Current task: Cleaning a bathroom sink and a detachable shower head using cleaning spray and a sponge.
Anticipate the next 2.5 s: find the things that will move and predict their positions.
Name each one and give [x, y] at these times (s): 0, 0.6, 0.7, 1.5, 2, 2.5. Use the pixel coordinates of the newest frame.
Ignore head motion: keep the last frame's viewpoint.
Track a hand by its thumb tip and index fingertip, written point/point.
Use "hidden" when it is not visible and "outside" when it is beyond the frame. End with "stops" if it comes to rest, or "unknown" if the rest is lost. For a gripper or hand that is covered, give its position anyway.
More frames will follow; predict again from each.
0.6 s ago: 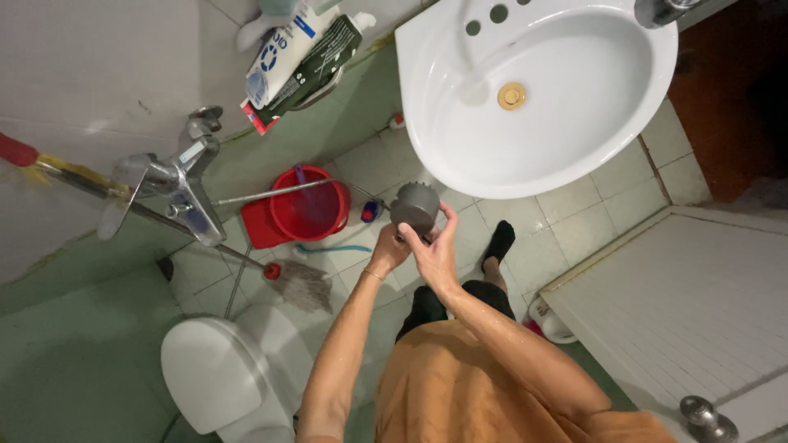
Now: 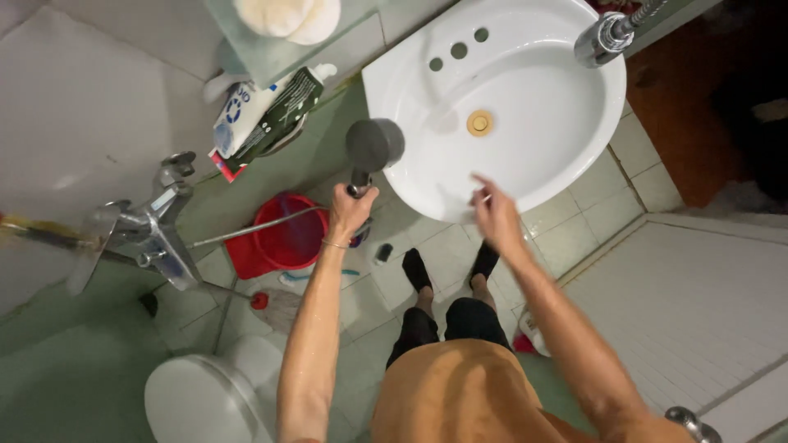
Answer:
gray handheld shower head: [371, 153] [447, 123] [450, 126] [447, 138] [487, 151] [624, 201]
left hand: [374, 187]/[362, 202] [433, 167]/[420, 176] [435, 168]/[420, 179] [433, 179]/[420, 188] [484, 194]/[475, 187] [521, 265]/[521, 238]
right hand: [476, 195]/[473, 176] [486, 150]/[486, 121] [485, 139]/[485, 127] [478, 158]/[484, 119] [497, 193]/[490, 172] [611, 211]/[618, 203]

